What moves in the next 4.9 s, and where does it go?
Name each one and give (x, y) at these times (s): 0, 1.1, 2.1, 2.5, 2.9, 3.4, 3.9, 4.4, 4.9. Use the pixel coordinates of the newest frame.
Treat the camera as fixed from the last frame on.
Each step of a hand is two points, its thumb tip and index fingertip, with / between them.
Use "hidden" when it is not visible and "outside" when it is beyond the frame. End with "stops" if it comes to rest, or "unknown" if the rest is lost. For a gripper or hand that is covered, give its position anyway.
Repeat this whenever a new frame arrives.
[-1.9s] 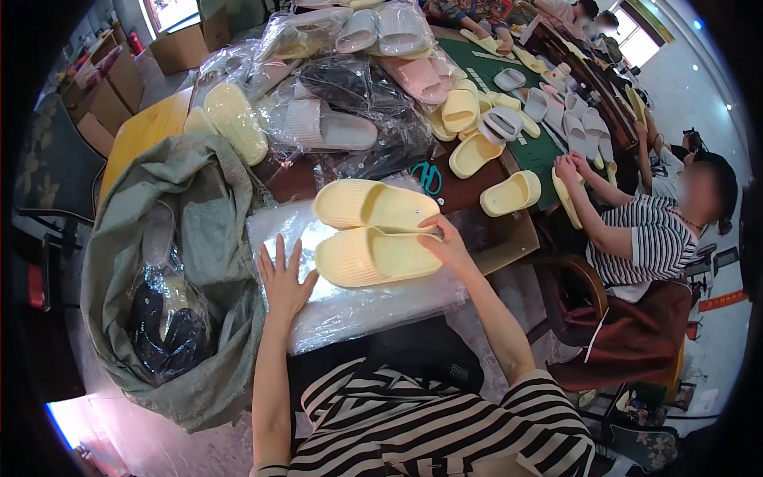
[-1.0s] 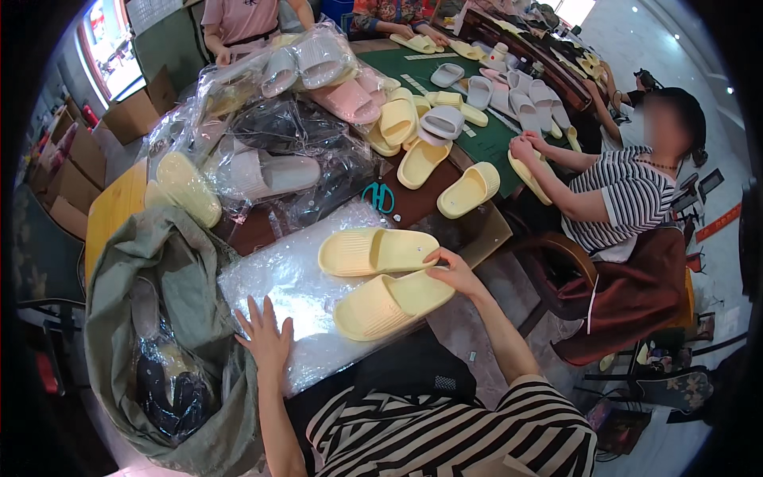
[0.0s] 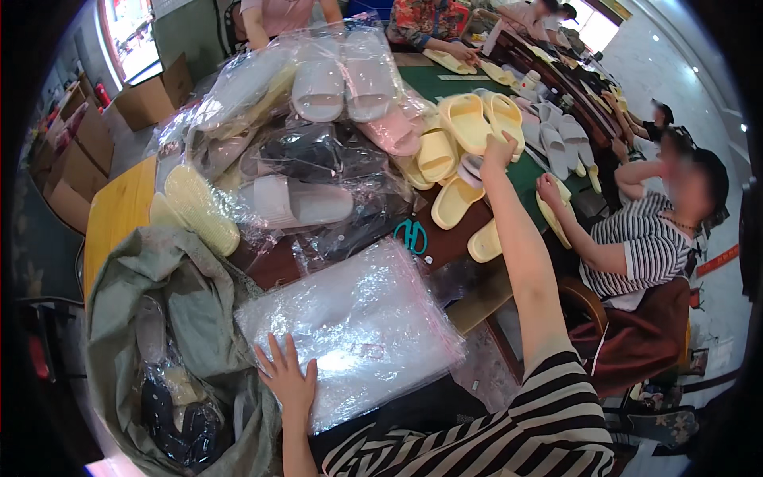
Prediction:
pair of yellow slippers: (483, 122) (454, 163) stops
black slipper: (159, 415) (159, 415) (159, 415) (159, 415) (159, 415) (156, 413) (151, 309) (310, 301) (312, 296)
black slipper: (199, 432) (199, 432) (199, 432) (199, 432) (199, 432) (186, 450) (257, 405) (343, 341) (343, 340)
clear plastic bag: (180, 421) (180, 421) (180, 421) (180, 421) (180, 421) (177, 430) (156, 372) (334, 354) (335, 335)
left hand: (313, 363)/(287, 338) (310, 365)/(284, 340) (311, 360)/(288, 335) (319, 345)/(294, 325) (235, 381)/(192, 371) (188, 416)/(166, 398) (151, 384)/(127, 350) (358, 372)/(337, 345) (302, 399)/(280, 378)
right hand: (489, 133)/(503, 132) (414, 296)/(424, 285) (407, 301)/(409, 279) (414, 290)/(418, 255) (364, 343)/(340, 328) (360, 345)/(337, 327) (360, 344)/(337, 325) (417, 268)/(410, 258) (412, 287)/(402, 285)

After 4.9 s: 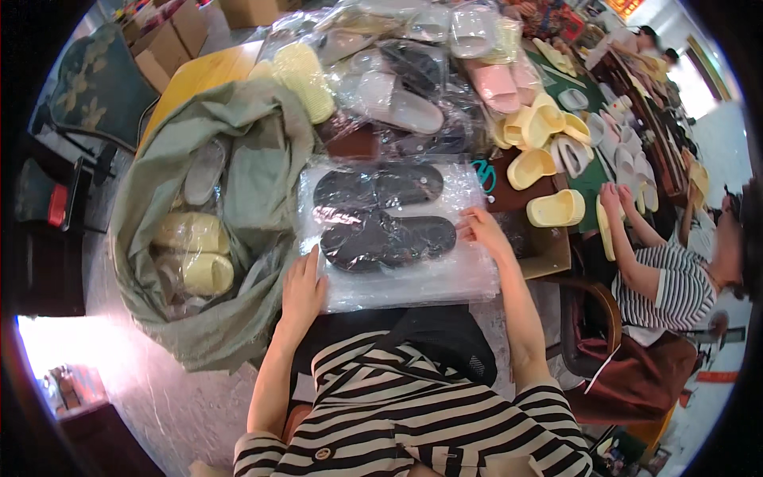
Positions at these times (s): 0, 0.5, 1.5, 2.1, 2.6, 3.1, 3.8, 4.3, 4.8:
black slipper: (378, 187) (378, 187) (382, 184) (404, 193) (542, 200) (424, 156) (395, 194) stops
black slipper: (387, 242) (387, 242) (388, 234) (404, 242) (525, 251) (414, 237) (394, 248) stops
clear plastic bag: (391, 218) (384, 224) (391, 214) (402, 219) (401, 225) (397, 238) stops
left hand: (326, 279)/(316, 248) (322, 269)/(310, 247) (343, 219)/(327, 196) (338, 222)/(325, 199) (350, 231)/(333, 200) (342, 229)/(333, 201) (397, 224)/(382, 186) (392, 225)/(381, 187) unknown
right hand: (468, 219)/(460, 215) (444, 239)/(439, 219) (435, 216)/(444, 186) (454, 224)/(455, 209) (571, 253)/(575, 242) (488, 214)/(490, 199) (442, 200)/(442, 195) stops

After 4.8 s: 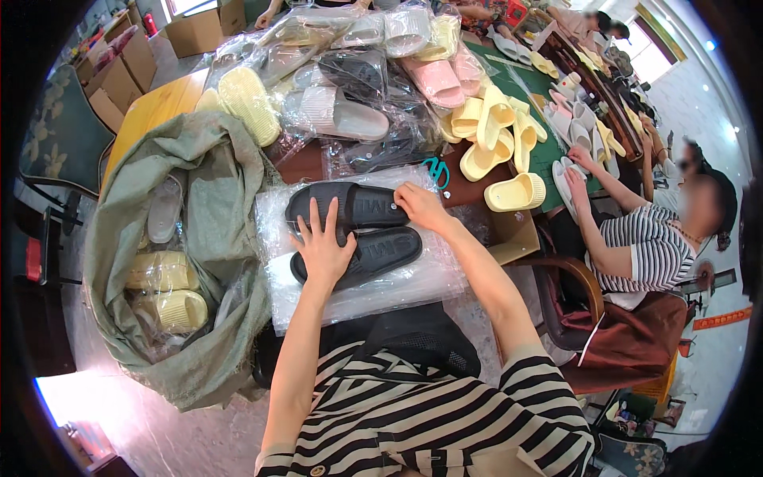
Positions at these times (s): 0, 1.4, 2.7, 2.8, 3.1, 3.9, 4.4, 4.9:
teal-handled scissors: (436, 171) (436, 171) (392, 243) (391, 243) (394, 237) (435, 168) stops
right hand: (399, 203)/(400, 201) (447, 185)/(452, 184) (402, 256)/(396, 230) (399, 257)/(393, 231) (400, 246)/(396, 223) (436, 168)/(446, 156) (394, 234)/(388, 209) (497, 222)/(492, 217)

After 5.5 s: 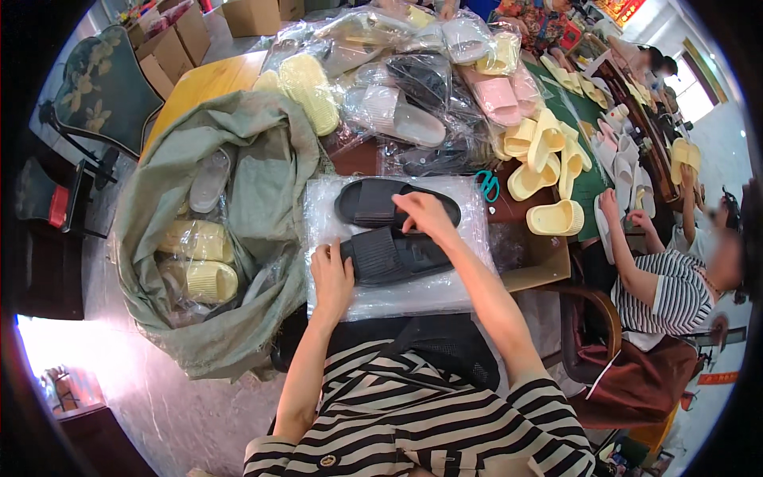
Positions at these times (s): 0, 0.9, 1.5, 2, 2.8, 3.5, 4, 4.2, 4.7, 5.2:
black slipper: (396, 204) (480, 268) (462, 257) (487, 249) (551, 172) (558, 193) (567, 191) (562, 182) stops
black slipper: (393, 255) (393, 248) (407, 251) (467, 220) (561, 159) (569, 186) (578, 185) (573, 179) stops
left hand: (347, 261)/(337, 239) (340, 234)/(343, 228) (351, 217)/(363, 212) (346, 219)/(348, 199) (360, 244)/(350, 207) (357, 239)/(344, 204) (362, 240)/(349, 201) (354, 241)/(339, 210) (353, 248)/(333, 211) (353, 221)/(340, 191)
right hand: (396, 199)/(397, 209) (497, 268)/(512, 266) (450, 254)/(469, 254) (520, 244)/(521, 257) (567, 169)/(573, 179) (576, 194)/(577, 204) (584, 200)/(598, 199) (540, 188)/(539, 178) (373, 214)/(372, 182) (382, 206)/(383, 173)

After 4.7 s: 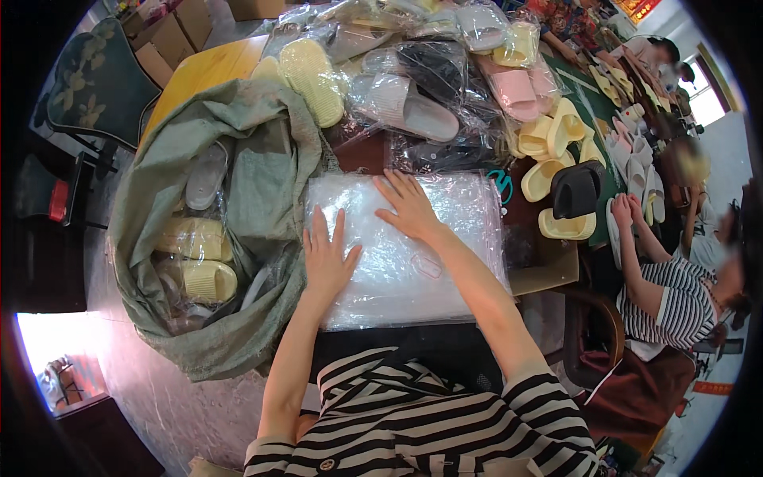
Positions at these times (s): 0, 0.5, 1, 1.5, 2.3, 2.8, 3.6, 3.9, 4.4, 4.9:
teal-handled scissors: (501, 185) (501, 185) (501, 185) (501, 185) (501, 185) (501, 185) (527, 190) (458, 241) (424, 246) (435, 236)
pair of yellow slippers: (572, 130) (572, 130) (567, 135) (596, 110) (437, 183) (380, 237) stops
left hand: (356, 249)/(336, 211) (357, 220)/(343, 188) (368, 247)/(362, 213) (370, 247)/(365, 213) (325, 214)/(360, 216) (331, 226)/(334, 216) (381, 224)/(349, 186) (366, 226)/(336, 194) stops
right hand: (378, 212)/(378, 178) (388, 204)/(390, 170) (572, 138)/(573, 134) (619, 105)/(611, 100) (482, 153)/(463, 142) (465, 213)/(459, 209) (521, 189)/(520, 189) (465, 251)/(467, 221) (428, 258)/(430, 229) (441, 248)/(442, 223)

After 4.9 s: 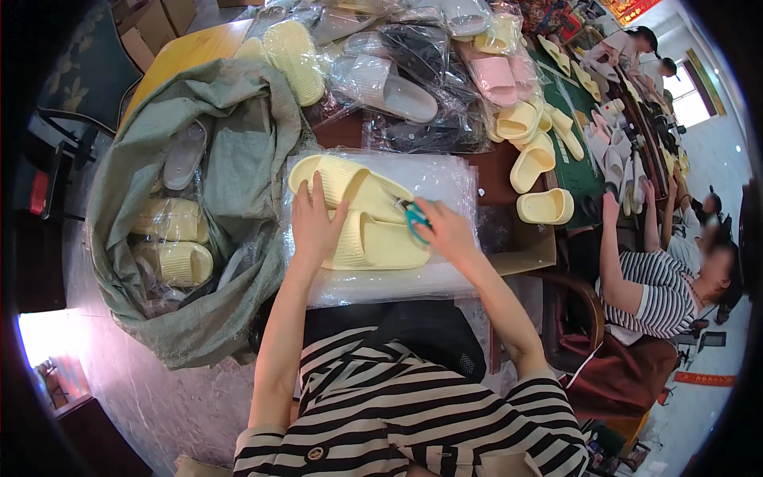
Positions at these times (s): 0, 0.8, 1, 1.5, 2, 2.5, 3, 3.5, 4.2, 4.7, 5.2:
teal-handled scissors: (412, 215) (485, 166) stops
right hand: (418, 227)/(419, 203) (425, 190)/(419, 185) (399, 201)/(398, 199) (398, 203)/(398, 199) (485, 193)/(485, 194) (478, 189)/(486, 189) (481, 200)/(482, 195) (471, 241)/(466, 232) (522, 226)/(525, 212) (397, 189)/(388, 181) (343, 178)/(342, 184)

